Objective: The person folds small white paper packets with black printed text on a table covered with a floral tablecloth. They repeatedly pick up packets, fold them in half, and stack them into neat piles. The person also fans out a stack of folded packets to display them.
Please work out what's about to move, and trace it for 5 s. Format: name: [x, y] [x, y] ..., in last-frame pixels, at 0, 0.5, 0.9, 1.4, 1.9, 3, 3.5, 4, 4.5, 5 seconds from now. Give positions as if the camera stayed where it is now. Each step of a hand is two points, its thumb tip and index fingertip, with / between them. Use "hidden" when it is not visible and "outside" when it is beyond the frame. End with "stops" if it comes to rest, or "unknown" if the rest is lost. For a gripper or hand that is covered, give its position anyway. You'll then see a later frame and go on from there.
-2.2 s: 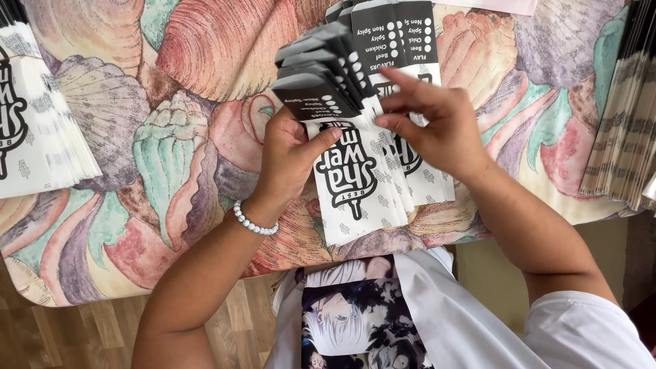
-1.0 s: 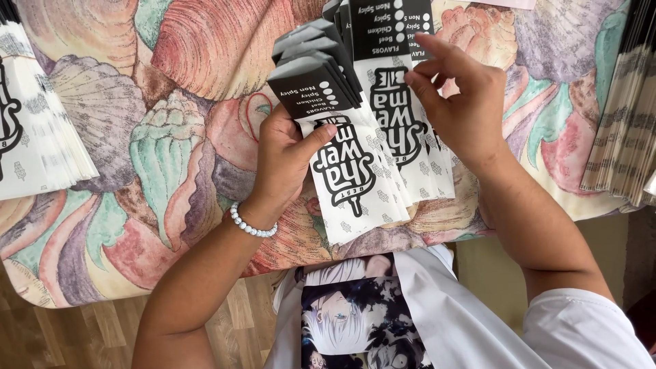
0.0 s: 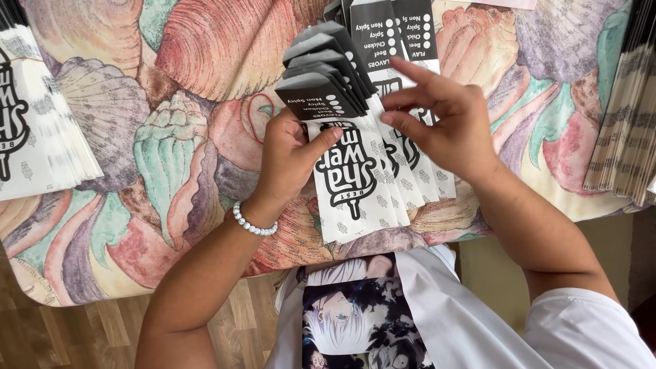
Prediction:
right hand: [383, 115]/[396, 59] [406, 87]/[424, 42] [387, 110]/[396, 72] [402, 83]/[434, 34] [386, 127]/[395, 84] [388, 124]/[399, 81] [387, 112]/[411, 58] [384, 113]/[402, 60] [417, 78]/[433, 26] [382, 115]/[396, 73]

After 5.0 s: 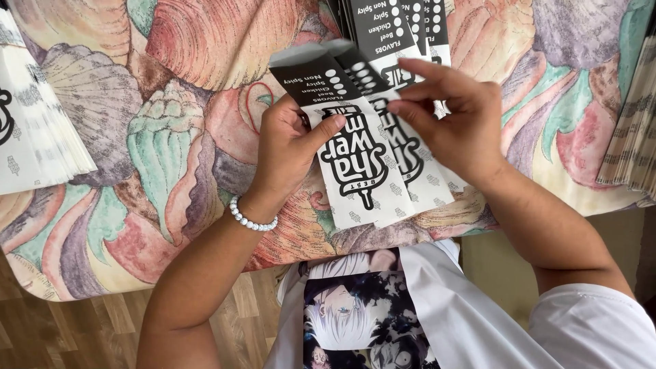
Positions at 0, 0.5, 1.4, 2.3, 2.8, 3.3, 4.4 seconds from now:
stack of black-and-white printed paper packets: [346, 137] [343, 135] [418, 117] [472, 55] [349, 99] [347, 90] [329, 104]
left hand: [344, 118]/[332, 99] [347, 122]/[333, 105] [401, 106]/[353, 66] [473, 173]/[359, 2] [361, 114]/[341, 67] [341, 98]/[335, 83] [324, 107]/[318, 87]
right hand: [388, 107]/[404, 62] [405, 77]/[423, 39] [406, 78]/[471, 11] [480, 69]/outside [397, 77]/[356, 62] [388, 78]/[386, 77] [404, 71]/[411, 24]

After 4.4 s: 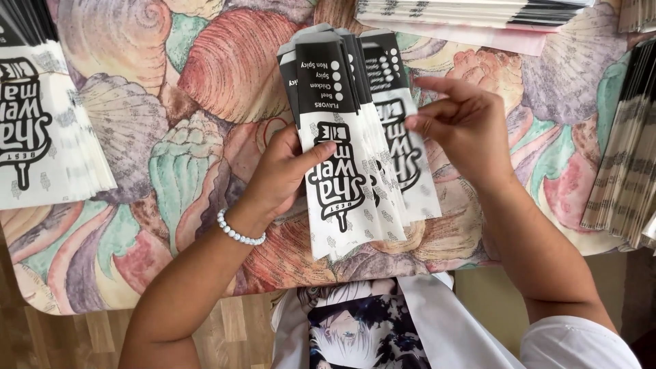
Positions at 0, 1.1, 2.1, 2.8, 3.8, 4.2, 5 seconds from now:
right hand: [407, 123]/[414, 84] [411, 133]/[419, 74] [387, 152]/[394, 101] [385, 150]/[402, 91] [400, 147]/[413, 85] [396, 140]/[441, 69] [397, 127]/[424, 71]

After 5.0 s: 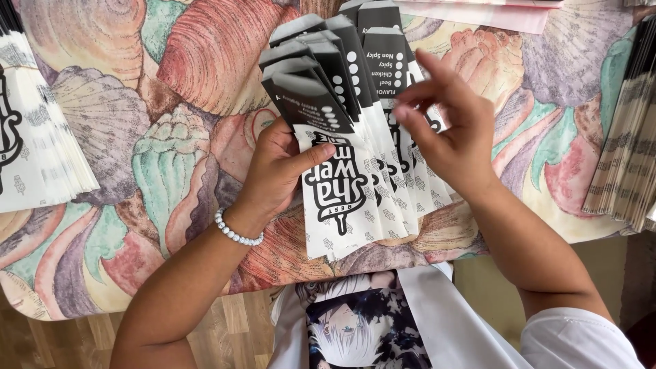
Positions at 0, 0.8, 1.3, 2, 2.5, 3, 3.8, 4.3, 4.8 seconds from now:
stack of black-and-white printed paper packets: [338, 146] [340, 147] [340, 149] [336, 148] [339, 151] [337, 154] [335, 158] [337, 158] [342, 161]
right hand: [393, 113]/[420, 51] [392, 132]/[407, 67] [394, 114]/[422, 53] [405, 108]/[425, 58] [383, 130]/[401, 70] [408, 104]/[419, 54] [397, 110]/[410, 72] [393, 105]/[408, 74] [376, 141]/[391, 89]

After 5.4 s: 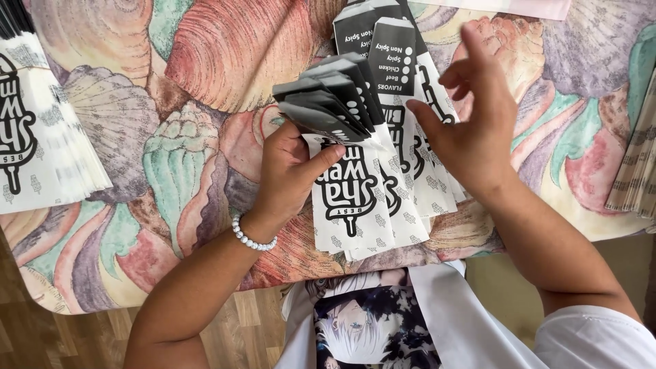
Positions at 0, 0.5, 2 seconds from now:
right hand: [411, 98]/[465, 35] [393, 141]/[439, 48] [412, 116]/[443, 52]

